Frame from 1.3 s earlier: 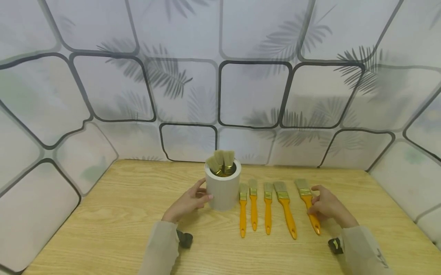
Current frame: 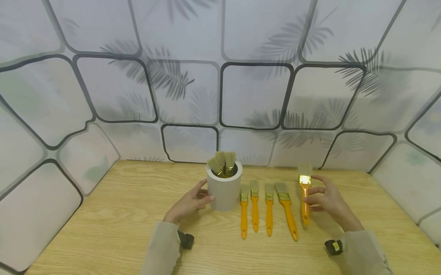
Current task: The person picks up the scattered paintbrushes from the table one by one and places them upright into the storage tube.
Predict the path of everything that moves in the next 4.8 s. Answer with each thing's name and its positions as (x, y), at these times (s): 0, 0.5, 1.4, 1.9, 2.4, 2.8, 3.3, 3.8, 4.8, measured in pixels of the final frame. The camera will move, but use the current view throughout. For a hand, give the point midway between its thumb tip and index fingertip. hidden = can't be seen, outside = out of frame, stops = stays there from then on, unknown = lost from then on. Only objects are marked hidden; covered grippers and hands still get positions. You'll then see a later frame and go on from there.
wide paintbrush with orange handle: (305, 192) (303, 190) (295, 175) (290, 166) (284, 157) (269, 148) (244, 151) hidden hidden
right hand: (308, 188) (304, 185) (299, 172) (294, 163) (288, 157) (272, 148) (246, 151) (252, 161) (281, 176)

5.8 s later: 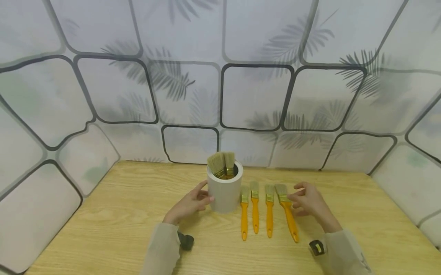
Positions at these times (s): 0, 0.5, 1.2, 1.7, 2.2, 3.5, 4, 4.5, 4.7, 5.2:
wide paintbrush with orange handle: (288, 212) (288, 212) (287, 210) (286, 209) (286, 207) (290, 185) (295, 174) (297, 164) (290, 159) (269, 148)
right hand: (291, 191) (290, 201) (287, 206) (286, 203) (287, 201) (293, 180) (297, 173) (299, 165) (291, 160) (271, 149)

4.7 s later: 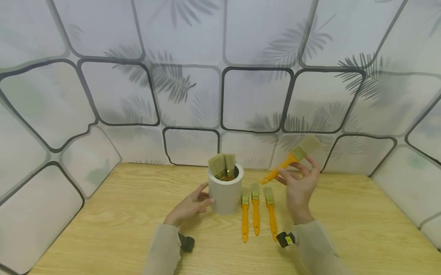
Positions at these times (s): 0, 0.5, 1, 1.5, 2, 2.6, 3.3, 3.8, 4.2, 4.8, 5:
wide paintbrush with orange handle: (289, 160) (270, 149) (250, 151) hidden hidden hidden hidden hidden hidden hidden hidden
right hand: (291, 161) (271, 150) (253, 150) (245, 156) (261, 166) (271, 175) (277, 186) (277, 193) (276, 201) (272, 209) (272, 209)

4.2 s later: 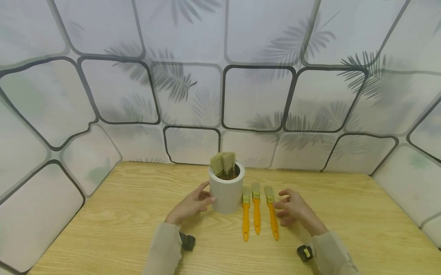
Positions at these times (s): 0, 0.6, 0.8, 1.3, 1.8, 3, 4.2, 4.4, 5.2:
narrow paintbrush with orange handle: (272, 212) (272, 212) (273, 212) (272, 211) (276, 202) (284, 176) (287, 157) (284, 154) (265, 151)
right hand: (277, 200) (273, 208) (273, 208) (274, 206) (277, 195) (289, 172) (287, 157) (284, 155) (265, 151)

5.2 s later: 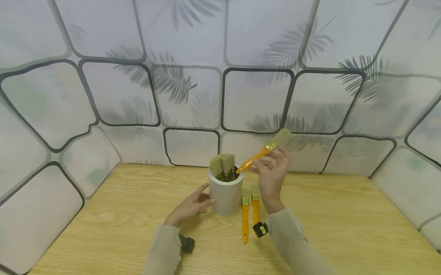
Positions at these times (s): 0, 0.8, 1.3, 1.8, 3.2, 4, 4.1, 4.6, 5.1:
narrow paintbrush with orange handle: (256, 209) (256, 209) (256, 209) (256, 209) (256, 209) (256, 209) (257, 209) (258, 207) (261, 198)
right hand: (264, 153) (244, 159) (262, 166) (266, 176) (261, 197) (258, 205) (258, 205) (260, 201) (263, 192)

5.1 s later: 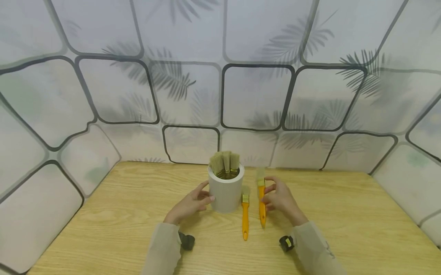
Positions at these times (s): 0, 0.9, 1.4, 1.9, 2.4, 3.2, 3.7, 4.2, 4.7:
narrow paintbrush with orange handle: (261, 196) (269, 174) (273, 163) (274, 156) (264, 149) hidden hidden hidden hidden
right hand: (263, 189) (273, 170) (277, 161) (277, 155) (266, 148) (246, 154) (259, 160) (261, 169) (260, 179)

